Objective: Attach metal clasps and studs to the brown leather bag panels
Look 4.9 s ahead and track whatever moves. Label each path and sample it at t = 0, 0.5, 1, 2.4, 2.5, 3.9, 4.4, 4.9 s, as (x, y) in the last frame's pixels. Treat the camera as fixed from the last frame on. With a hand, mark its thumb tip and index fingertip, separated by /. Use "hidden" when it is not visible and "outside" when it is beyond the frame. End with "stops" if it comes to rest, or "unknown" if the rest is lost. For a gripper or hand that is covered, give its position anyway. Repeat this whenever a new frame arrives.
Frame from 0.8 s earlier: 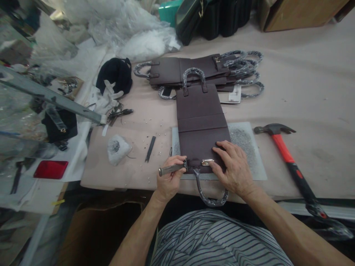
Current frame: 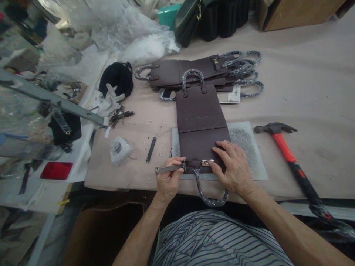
claw hammer with red and black handle: (287, 153) (287, 153) (287, 153) (287, 153) (287, 153) (284, 156) (308, 158) (297, 147)
silver two-pronged punch: (170, 168) (166, 166) (170, 173) (175, 166) (174, 167) (185, 164) (190, 161) (192, 163)
left hand: (181, 167)/(181, 165) (178, 166)/(178, 164) (182, 172)/(182, 170) (187, 168)/(186, 166) (187, 168)/(186, 167) (191, 169)/(193, 167) (192, 169)/(196, 167) (193, 168)/(196, 169)
right hand: (211, 161)/(212, 150) (211, 162)/(212, 150) (220, 179)/(220, 167) (229, 192)/(229, 184) (229, 191)/(228, 183) (284, 159)/(286, 162) (301, 190)/(289, 191) unknown

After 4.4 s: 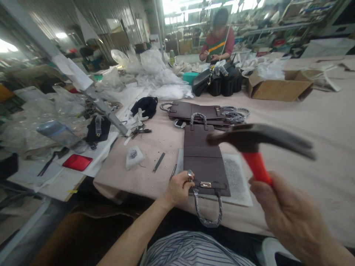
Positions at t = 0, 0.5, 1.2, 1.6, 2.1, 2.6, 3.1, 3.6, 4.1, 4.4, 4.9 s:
claw hammer with red and black handle: (261, 176) (264, 176) (267, 176) (270, 188) stops
silver two-pronged punch: (190, 175) (191, 177) (189, 178) (186, 179) (186, 184) (205, 178) (205, 180) (206, 175) (207, 177) (207, 175) (205, 173)
left hand: (191, 182)/(194, 181) (191, 182)/(194, 183) (191, 183)/(194, 179) (190, 182)/(192, 180) (191, 179)/(191, 176) (214, 183)/(214, 179) (215, 183)/(214, 180) (215, 180)/(214, 178) (216, 181)/(215, 178) (216, 180)/(216, 178) (215, 178)/(214, 176)

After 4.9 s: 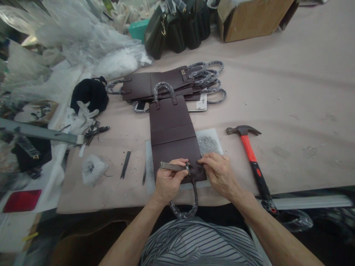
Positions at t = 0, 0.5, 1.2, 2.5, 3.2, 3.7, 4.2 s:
claw hammer with red and black handle: (251, 154) (251, 154) (251, 154) (252, 157) (335, 157) hidden hidden
silver two-pronged punch: (174, 167) (174, 167) (180, 166) (189, 168) (195, 163) (197, 165) (198, 165)
left hand: (186, 169)/(185, 167) (186, 169)/(185, 167) (190, 170)/(190, 167) (195, 170)/(196, 169) (197, 171)/(200, 170) stops
right hand: (205, 163)/(198, 162) (197, 162)/(202, 161) (202, 161)/(200, 161) (251, 169)/(254, 160) (306, 181)/(300, 196) unknown

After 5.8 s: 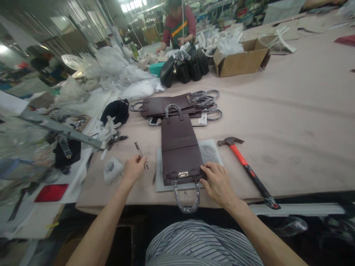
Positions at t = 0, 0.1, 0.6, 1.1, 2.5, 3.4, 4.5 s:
silver two-pronged punch: (140, 151) (138, 155) (142, 163) stops
dark flat metal punch: (138, 166) (138, 166) (138, 166) (138, 166) (138, 166) (141, 161) (133, 160)
thin metal tweezers: (155, 174) (155, 174) (154, 169) (147, 167) (150, 174) stops
left hand: (146, 157)/(145, 163) (141, 162)/(139, 168) (153, 170)/(153, 174) (149, 170)/(148, 169) (168, 183)/(173, 183) (141, 163)/(140, 165) (139, 162)/(137, 163)
right hand: (203, 178)/(200, 168) (203, 178)/(201, 168) (202, 177)/(199, 167) (202, 177)/(200, 167) (203, 175)/(199, 182) (205, 183)/(192, 171) (205, 185)/(192, 172)

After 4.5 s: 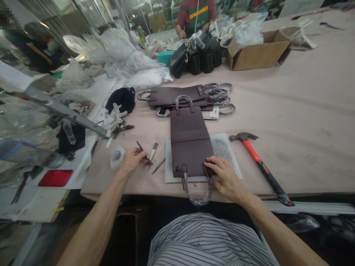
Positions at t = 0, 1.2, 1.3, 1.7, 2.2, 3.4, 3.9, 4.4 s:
claw hammer with red and black handle: (254, 155) (254, 155) (254, 155) (254, 155) (254, 155) (255, 157) (270, 139) (248, 173)
dark flat metal punch: (142, 150) (179, 162) (180, 162) (182, 163) (184, 163) (190, 164) (192, 161) (192, 162)
left hand: (148, 152)/(145, 154) (185, 165)/(185, 161) (185, 165)/(186, 162) (186, 165)/(188, 162) (188, 165)/(190, 164) (191, 167)/(194, 165) stops
right hand: (217, 180)/(204, 166) (215, 180)/(204, 166) (215, 180)/(204, 165) (215, 180)/(204, 165) (215, 180)/(205, 166) (259, 168)/(259, 165) (258, 153)/(259, 164) (245, 184)/(256, 190)

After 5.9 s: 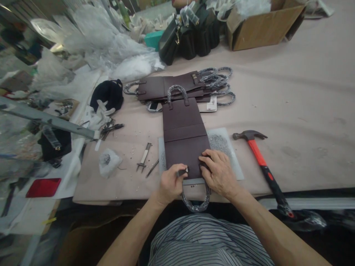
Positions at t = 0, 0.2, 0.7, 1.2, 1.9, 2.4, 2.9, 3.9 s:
claw hammer with red and black handle: (260, 158) (260, 158) (260, 158) (260, 158) (260, 158) (260, 158) (260, 161) (298, 191)
dark flat metal punch: (182, 172) (176, 166) (174, 164) (180, 166) (183, 163) (185, 164) (188, 164) (191, 163)
left hand: (184, 173)/(186, 170) (180, 168)/(182, 166) (178, 165)/(179, 162) (184, 167)/(185, 164) (185, 165)/(188, 165) (188, 166)/(190, 165) (190, 167)/(192, 165) (192, 168)/(194, 166)
right hand: (203, 166)/(199, 160) (202, 166)/(199, 159) (202, 166)/(198, 159) (202, 166)/(199, 159) (201, 167)/(199, 159) (244, 170)/(244, 162) (262, 173)/(264, 168) (281, 207)/(281, 212)

